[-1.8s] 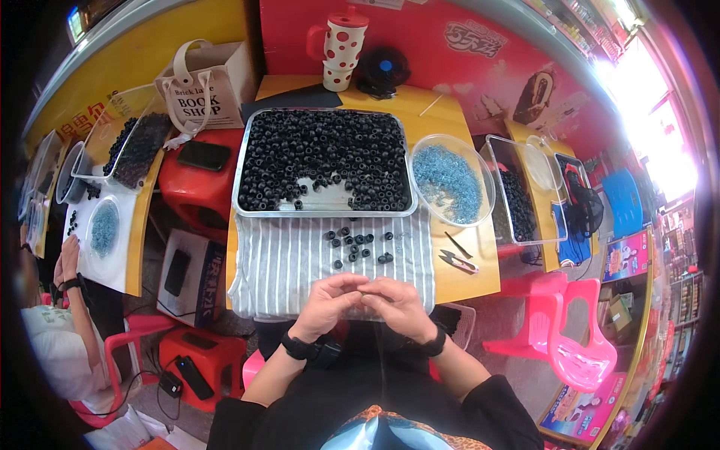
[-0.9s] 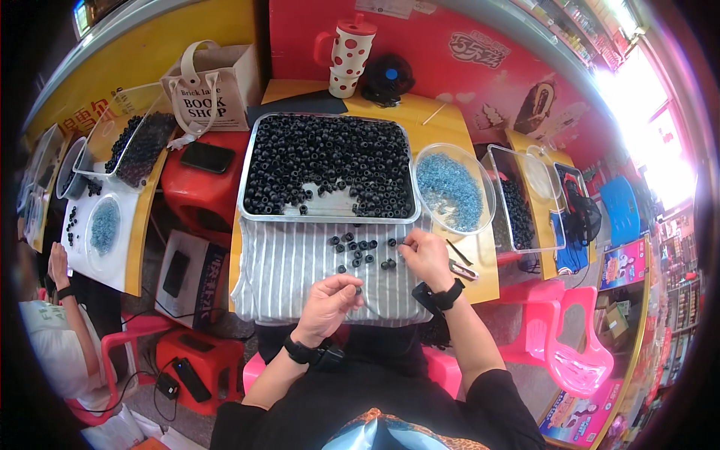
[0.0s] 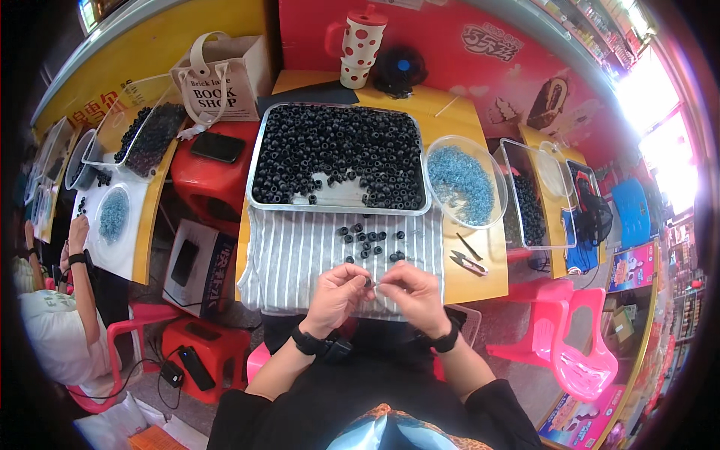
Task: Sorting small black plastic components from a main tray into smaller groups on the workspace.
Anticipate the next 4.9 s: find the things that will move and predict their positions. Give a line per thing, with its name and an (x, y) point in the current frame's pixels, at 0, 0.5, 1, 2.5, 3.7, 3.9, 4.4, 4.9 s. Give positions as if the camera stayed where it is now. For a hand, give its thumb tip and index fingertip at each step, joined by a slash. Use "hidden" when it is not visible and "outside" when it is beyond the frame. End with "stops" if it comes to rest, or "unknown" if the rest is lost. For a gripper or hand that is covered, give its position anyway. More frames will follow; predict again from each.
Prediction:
right hand: (386, 286)/(386, 282) (370, 293)/(376, 289) (465, 210)/(466, 206) (386, 268)/(388, 259) (371, 290)/(373, 284) (369, 292)/(372, 284) (368, 291)/(372, 288) (369, 295)/(375, 294)

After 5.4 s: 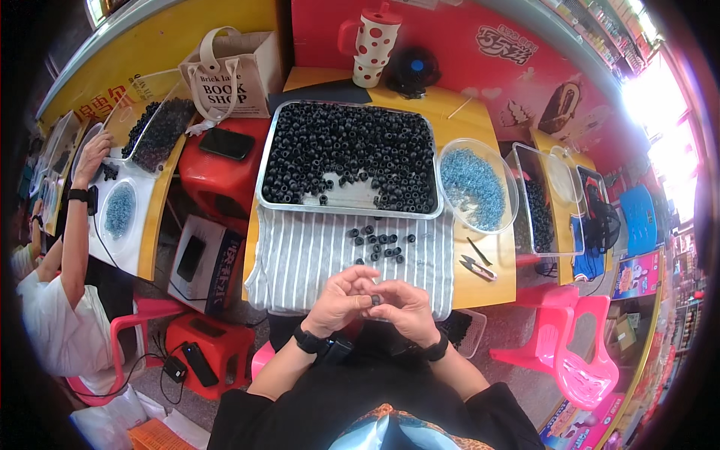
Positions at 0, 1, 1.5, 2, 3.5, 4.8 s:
handful of black plastic wheels: (376, 243) (376, 243) (376, 243) (376, 243) (335, 273) (335, 278)
left hand: (370, 299)/(376, 275) (370, 304)/(380, 277) (370, 306)/(384, 282) (375, 303)/(387, 283) (327, 255)/(341, 258) (329, 257)/(342, 261)
right hand: (370, 311)/(372, 297) (373, 313)/(370, 301) (376, 313)/(370, 304) (434, 284)/(441, 276) (369, 260)/(376, 238) (359, 253)/(368, 222)

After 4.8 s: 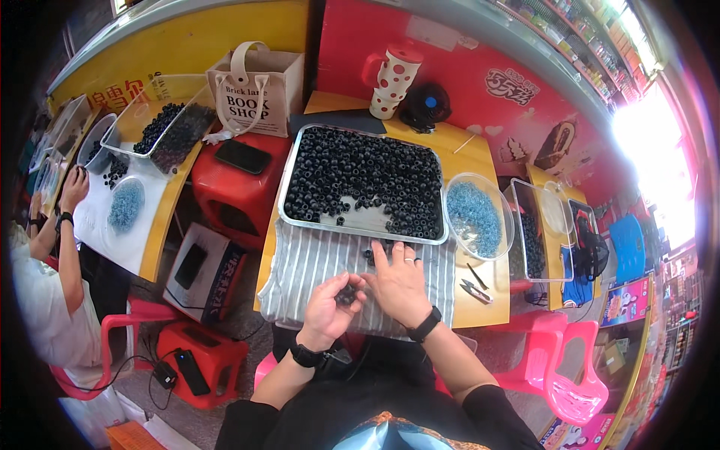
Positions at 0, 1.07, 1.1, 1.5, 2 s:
right hand: (369, 272)/(381, 244) (372, 268)/(370, 262) (372, 268)/(371, 263) (365, 285)/(363, 278) (414, 267)/(414, 266)

